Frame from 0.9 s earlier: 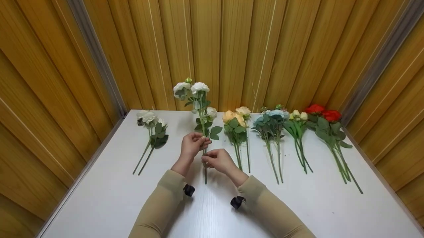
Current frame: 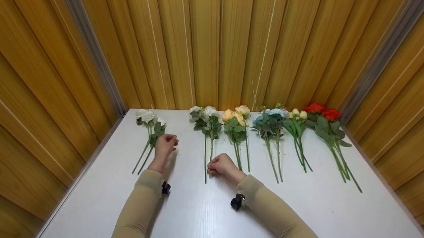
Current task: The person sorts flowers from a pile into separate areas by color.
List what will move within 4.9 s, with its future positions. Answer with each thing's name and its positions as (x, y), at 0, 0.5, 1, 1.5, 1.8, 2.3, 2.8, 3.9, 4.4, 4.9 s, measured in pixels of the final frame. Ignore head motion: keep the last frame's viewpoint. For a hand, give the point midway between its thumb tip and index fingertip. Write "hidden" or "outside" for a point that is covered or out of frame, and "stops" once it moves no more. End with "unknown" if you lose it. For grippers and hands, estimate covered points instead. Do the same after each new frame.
white flower sprig with pale stem: (149, 131) (149, 131) (149, 131) (145, 126) (149, 115) (174, 109) (197, 111) (199, 127) stops
white rosebud with dark leaves: (155, 141) (155, 141) (155, 141) (155, 141) (155, 141) (155, 141) (155, 141) (155, 141) (162, 142) (166, 132)
left hand: (179, 139) (150, 149) (150, 154) (147, 141) (152, 132) (180, 127) (202, 134) (159, 155) (159, 155) (170, 148)
right hand: (211, 169) (212, 172) (214, 171) (216, 169) (216, 165) (203, 160) (199, 155) (205, 164) stops

